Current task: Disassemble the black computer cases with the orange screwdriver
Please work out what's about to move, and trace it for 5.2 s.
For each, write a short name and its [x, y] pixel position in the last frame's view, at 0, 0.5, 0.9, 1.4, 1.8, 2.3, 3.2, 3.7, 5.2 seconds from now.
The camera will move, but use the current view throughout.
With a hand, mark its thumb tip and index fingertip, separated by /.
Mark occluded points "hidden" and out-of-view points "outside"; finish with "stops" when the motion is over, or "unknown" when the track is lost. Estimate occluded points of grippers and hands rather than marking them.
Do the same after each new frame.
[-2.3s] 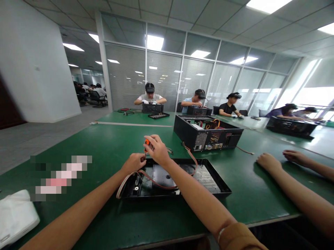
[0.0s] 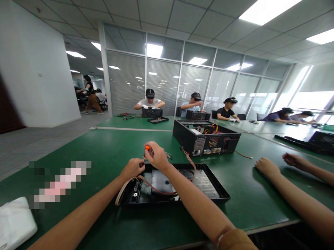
right hand: [146, 152]/[145, 146] [145, 152]/[144, 144] [145, 152]/[144, 145] [147, 150]/[144, 145] [146, 151]/[144, 144] [144, 154]/[144, 148] [147, 151]/[145, 144] [143, 156]/[143, 148] [142, 157]/[139, 149]

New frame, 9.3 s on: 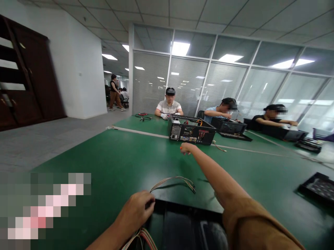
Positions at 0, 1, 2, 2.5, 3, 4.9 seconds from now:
orange screwdriver: hidden [179, 213] [171, 226] [173, 227] [171, 231] hidden
black front panel with ribbon cables: [190, 229] outside outside outside outside [152, 205]
left hand: [152, 204]/[154, 207] [156, 224]/[157, 217] [156, 222]/[156, 216] [157, 222]/[157, 216] [155, 223]/[156, 218] [123, 179]/[123, 179]
right hand: [181, 145]/[182, 144] [177, 221]/[182, 201] [177, 234]/[177, 206] [174, 235]/[173, 210] [167, 240]/[168, 217] outside

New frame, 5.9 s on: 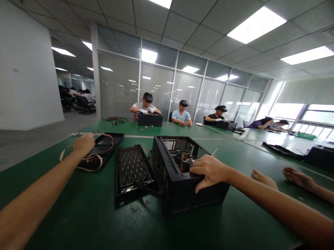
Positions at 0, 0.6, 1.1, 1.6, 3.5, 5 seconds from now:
orange screwdriver: [213, 153] [190, 195] [208, 164] hidden [174, 160] [169, 165]
black front panel with ribbon cables: [97, 149] [85, 170] stops
black computer case with perforated front: [188, 172] [194, 176] [166, 163] [151, 154] [141, 150] [141, 152]
black mesh front panel: [134, 172] [135, 184] [138, 239] [144, 228] [123, 182] [122, 184]
left hand: [98, 140]/[96, 141] [171, 144]/[171, 143] [158, 146]/[158, 142] [149, 240]/[148, 242] [161, 189]/[162, 186] [163, 192]/[164, 191]
right hand: [199, 194]/[195, 177] [178, 192]/[181, 179] [203, 162]/[204, 153] [178, 154]/[183, 147] [169, 156]/[170, 150] [171, 164]/[170, 155]

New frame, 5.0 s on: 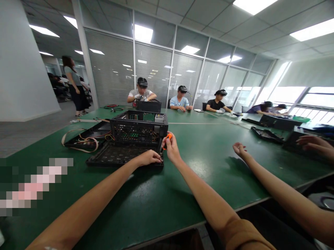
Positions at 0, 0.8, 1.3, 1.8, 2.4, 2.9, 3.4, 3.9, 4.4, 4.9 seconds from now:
right hand: [168, 139]/[167, 132] [166, 142]/[164, 134] stops

